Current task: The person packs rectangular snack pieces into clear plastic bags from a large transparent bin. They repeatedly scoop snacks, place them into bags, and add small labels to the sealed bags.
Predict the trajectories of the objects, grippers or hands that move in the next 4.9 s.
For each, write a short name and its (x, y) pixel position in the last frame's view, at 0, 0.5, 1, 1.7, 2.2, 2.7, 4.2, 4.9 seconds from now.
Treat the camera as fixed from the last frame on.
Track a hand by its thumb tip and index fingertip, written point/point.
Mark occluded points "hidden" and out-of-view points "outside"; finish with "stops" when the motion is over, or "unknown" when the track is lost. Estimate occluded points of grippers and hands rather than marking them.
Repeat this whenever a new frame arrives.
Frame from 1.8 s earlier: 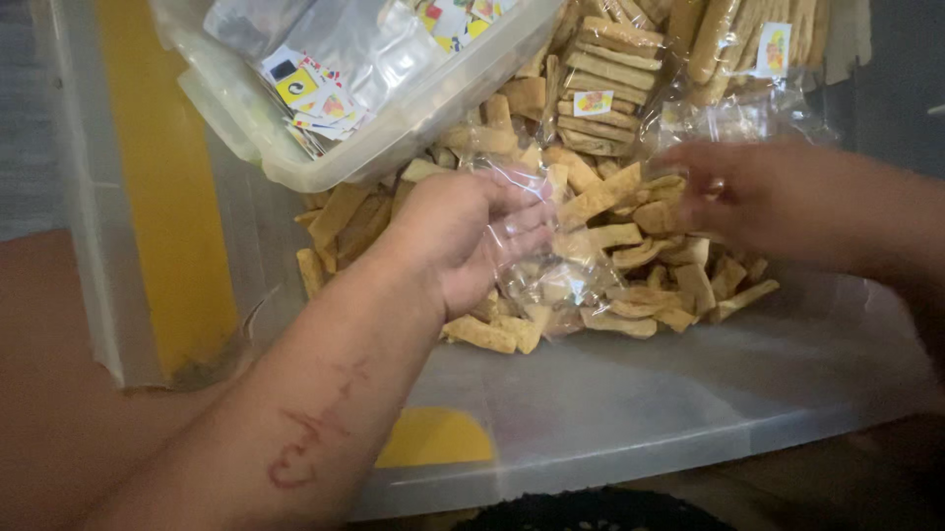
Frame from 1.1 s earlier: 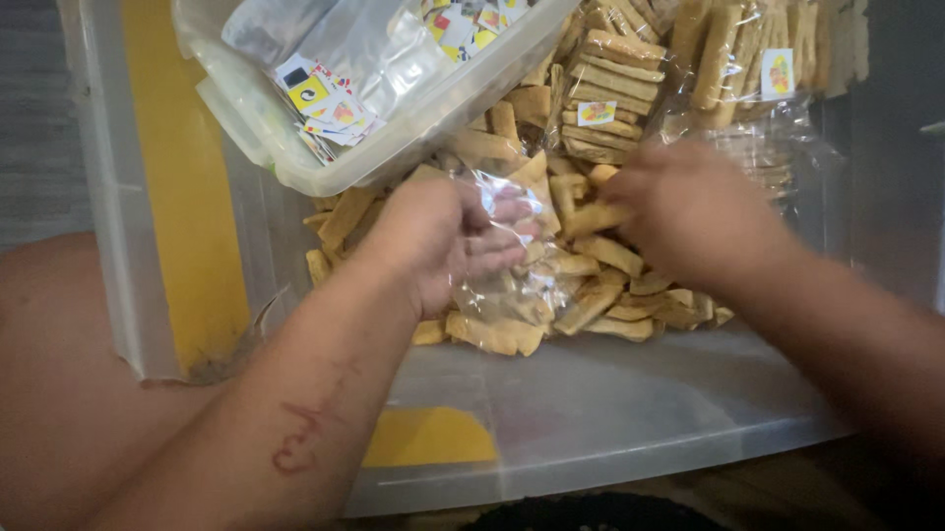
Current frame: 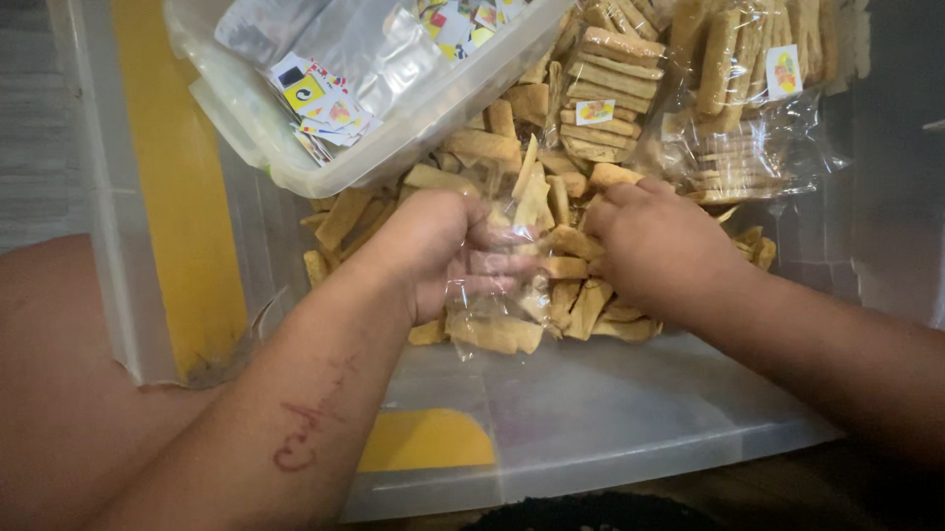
bunch of rectangular snack pieces: hidden hidden hidden (601, 186) (567, 267) (549, 286) (589, 238) (613, 237)
left hand: (490, 221)/(520, 222) (502, 228)/(532, 243) (506, 229)/(531, 242) (498, 235)/(517, 248) (497, 242)/(514, 265) (486, 229)/(503, 250) (477, 213)/(504, 222) (480, 216)/(511, 224)
right hand: (598, 269)/(597, 236) (563, 261)/(552, 232) (570, 280)/(560, 241) (626, 225)/(634, 219) (604, 280)/(581, 248) (576, 306)/(529, 262) (588, 260)/(595, 213) (625, 252)/(604, 235)

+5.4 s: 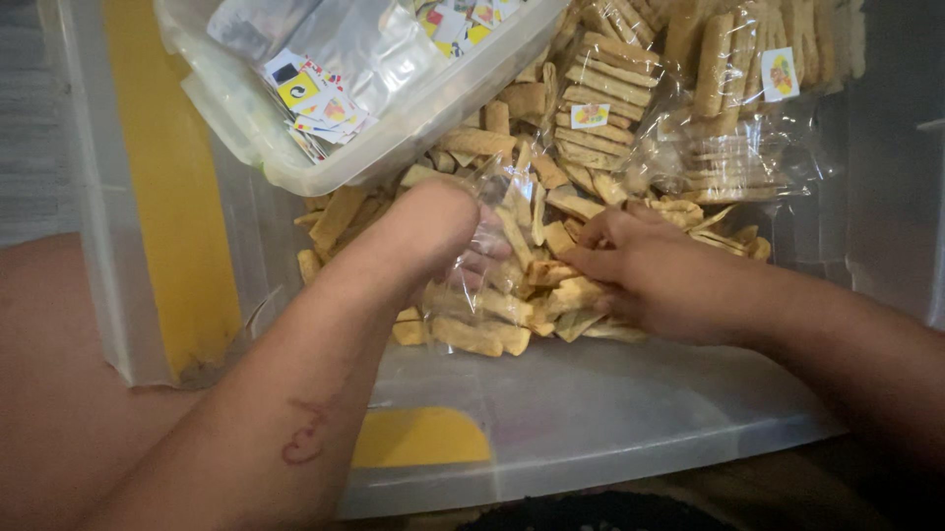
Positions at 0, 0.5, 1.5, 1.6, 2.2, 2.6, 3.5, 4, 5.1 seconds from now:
clear plastic bag: (480, 263) (478, 260) (522, 218) (522, 214) (558, 174) (552, 172) (582, 185) (589, 182) (620, 161)
bunch of rectangular snack pieces: (569, 285) (566, 294) (675, 184) (667, 219) (638, 208) (616, 220) (623, 210) (614, 204) (604, 150)
left hand: (472, 206)/(497, 223) (473, 200)/(491, 222) (467, 179)/(503, 182) (465, 185)/(492, 183) (588, 156)/(592, 150) (571, 158)/(563, 133) (548, 150)/(574, 156) (559, 155)/(595, 164) (551, 107)/(577, 114)
right hand: (595, 311)/(559, 253) (582, 332)/(545, 253) (721, 221)/(682, 165) (698, 246)/(651, 181) (618, 235)/(620, 140) (606, 256)/(597, 164) (597, 242)/(609, 170) (592, 242)/(594, 155) (615, 220)/(631, 126)

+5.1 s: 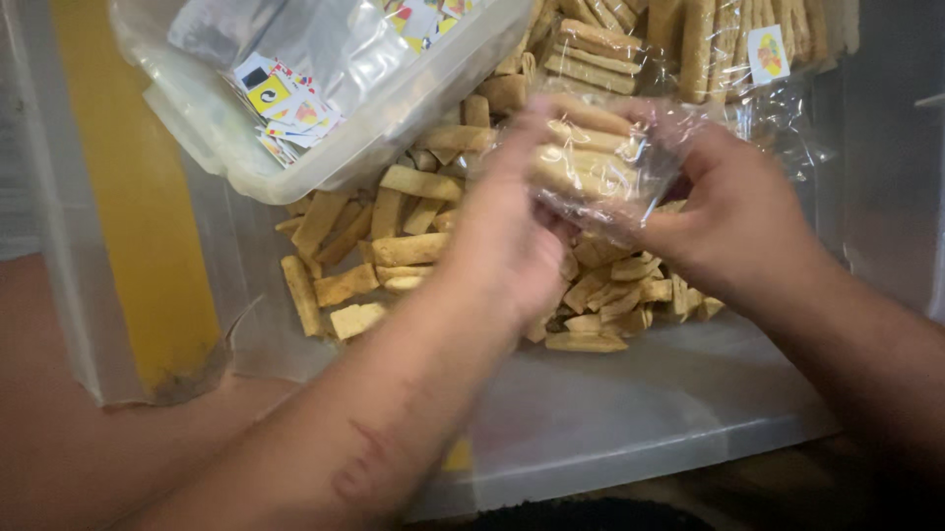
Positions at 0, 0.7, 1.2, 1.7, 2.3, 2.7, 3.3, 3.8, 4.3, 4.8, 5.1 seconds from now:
clear plastic bag: (602, 162) (604, 186) (591, 202) (561, 152) (561, 164) (554, 154) (596, 160) (597, 168) (593, 169) (596, 184) (578, 174)
bunch of rectangular snack pieces: (586, 152) (588, 190) (567, 216) (539, 176) (542, 180) (543, 176) (592, 187) (594, 197) (584, 192) (583, 217) (572, 207)
rectangular snack piece: hidden hidden hidden (630, 237) (624, 247) (680, 88) (634, 116) (592, 127) (585, 125) (573, 154) (561, 147)
left hand: (532, 111)/(559, 116) (525, 114)/(593, 159) (568, 150)/(596, 161) (508, 119)/(536, 128) (514, 119)/(547, 130) (508, 121)/(531, 122) (551, 118)/(573, 128) (567, 115)/(591, 120) (534, 117)/(569, 135) (553, 140)/(591, 144) (545, 120)/(579, 140)
right hand: (600, 221)/(613, 127) (618, 242)/(595, 138) (620, 267)/(635, 228) (693, 139)/(690, 165) (646, 252)/(641, 246) (704, 107)/(699, 95) (655, 126)/(653, 88) (645, 137)/(597, 114) (640, 128)/(615, 114) (628, 166)/(587, 141) (613, 157)/(578, 129)

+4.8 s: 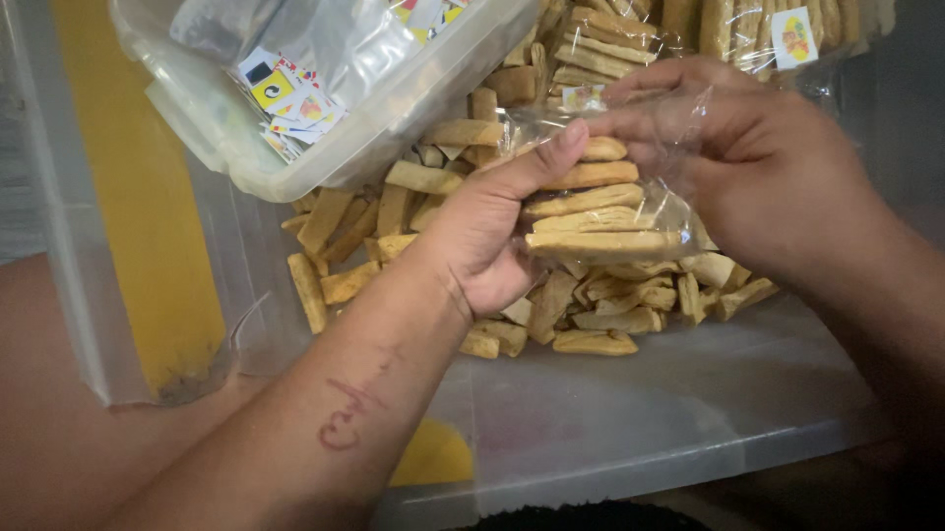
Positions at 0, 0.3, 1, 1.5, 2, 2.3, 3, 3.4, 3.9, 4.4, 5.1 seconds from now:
clear plastic bag: (608, 180) (590, 170) (591, 173) (590, 180) (568, 159) (566, 153) (540, 167) (540, 175) (545, 157) (549, 164) (594, 160)
bunch of rectangular snack pieces: (595, 214) (584, 204) (578, 203) (575, 214) (550, 184) (551, 180) (524, 191) (525, 194) (530, 181) (534, 190) (573, 188)
rectangular snack piece: (585, 149) (572, 142) (579, 138) (576, 153) (543, 122) (542, 116) (522, 134) (520, 135) (521, 122) (526, 134) (574, 125)
rectangular snack piece: hidden hidden hidden hidden hidden hidden hidden hidden hidden (595, 240) (647, 90)
left hand: (564, 135)/(604, 138) (555, 114)/(592, 135) (558, 114)/(591, 131) (566, 130)/(598, 140) (519, 107)/(552, 121) (515, 103)/(544, 113) (496, 122)/(516, 126) (500, 124)/(521, 132) (496, 106)/(527, 116) (503, 119)/(527, 128) (549, 110)/(577, 115)
right hand: (643, 161)/(600, 135) (626, 152)/(590, 123) (602, 203)/(574, 134) (666, 161)/(622, 145) (679, 236)/(688, 218) (651, 273)/(654, 265) (566, 330)/(509, 300) (689, 220)/(682, 158) (645, 266)/(635, 223) (645, 285)/(616, 280) (678, 107)/(679, 69)

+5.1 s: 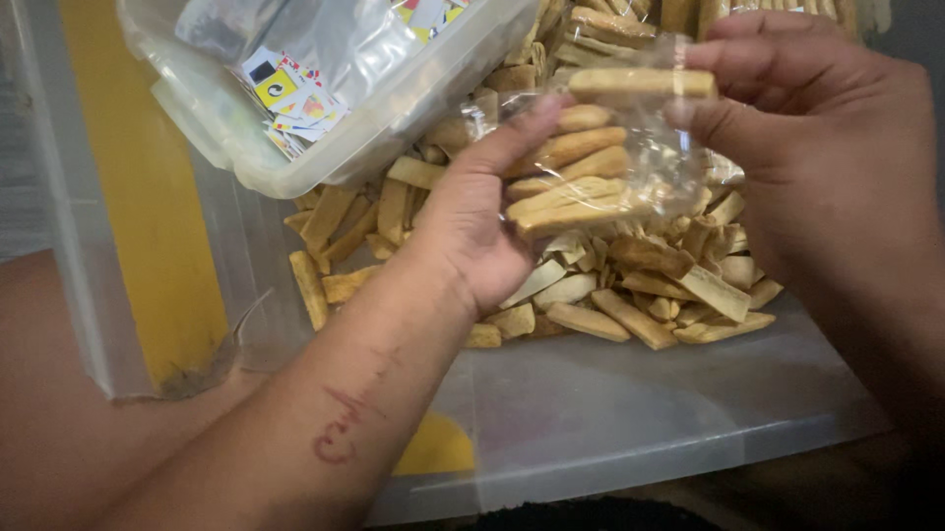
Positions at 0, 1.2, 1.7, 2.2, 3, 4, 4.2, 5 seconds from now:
clear plastic bag: (591, 155) (546, 162) (570, 153) (588, 151) (580, 174) (606, 169) (609, 185) (594, 120)
bunch of rectangular snack pieces: (570, 183) (536, 190) (556, 186) (572, 190) (569, 209) (602, 215) (599, 230) (587, 158)
rectangular snack piece: (570, 119) (523, 140) (549, 129) (560, 132) (563, 155) (601, 153) (602, 168) (576, 95)
rectangular snack piece: (641, 84) (497, 121) (520, 107) (525, 105) (532, 109) (583, 86) (584, 105) (541, 59)
rectangular snack piece: (633, 319) (597, 324) (678, 73) (661, 70) (616, 123) (580, 111) (581, 128) (550, 80)
left hand: (545, 104)/(574, 111) (497, 105)/(522, 119) (519, 95)/(553, 111) (537, 108)/(560, 119) (557, 113)/(577, 120) (638, 115)/(605, 111) (645, 123)/(644, 122) (560, 96)/(547, 79)
right hand: (671, 100)/(673, 63) (625, 344)/(584, 315) (696, 78)/(681, 55) (686, 73)/(705, 48) (650, 123)/(662, 95) (660, 111)/(662, 70) (667, 153)/(646, 58) (690, 168)/(641, 135)

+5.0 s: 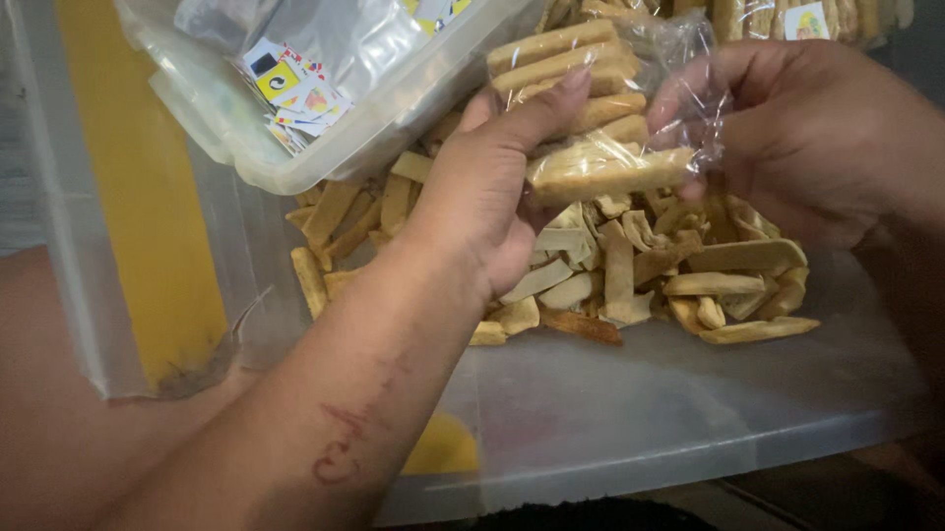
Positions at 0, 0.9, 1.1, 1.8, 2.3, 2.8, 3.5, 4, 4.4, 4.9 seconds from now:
clear plastic bag: (605, 111) (637, 83) (635, 84) (652, 97) (690, 66) (636, 86) (639, 82) (614, 111) (615, 100) (627, 60)
bunch of rectangular snack pieces: (598, 150) (633, 127) (631, 128) (626, 132) (651, 99) (636, 131) (635, 133) (621, 156) (621, 144) (663, 71)
rectangular snack piece: (588, 84) (600, 54) (608, 49) (618, 36) (612, 52) (607, 66) (619, 57) (594, 92) (609, 81) (594, 45)
rectangular snack piece: (552, 46) (597, 0) hidden hidden hidden (607, 10) (614, 4) (574, 45) (596, 27) (532, 49)
rectangular snack piece: (561, 68) (600, 24) (607, 17) (625, 11) (615, 26) (607, 38) (617, 27) (582, 68) (600, 53) (563, 46)
left hand: (572, 84)/(558, 68) (621, 126)/(558, 22) (624, 113)/(586, 40) (621, 80)/(588, 25) (593, 53)/(599, 52) (638, 109)/(601, 97) (609, 113)/(604, 109) (576, 122)/(584, 116) (607, 116)/(595, 109) (609, 96)/(593, 92)
right hand: (705, 162)/(654, 127) (718, 97)/(689, 108) (696, 124)/(684, 135) (713, 169)/(678, 136) (705, 74)/(658, 47) (687, 85)/(652, 92) (687, 88)/(661, 104) (665, 123)/(664, 141) (658, 101)/(656, 120) (682, 68)/(669, 85)

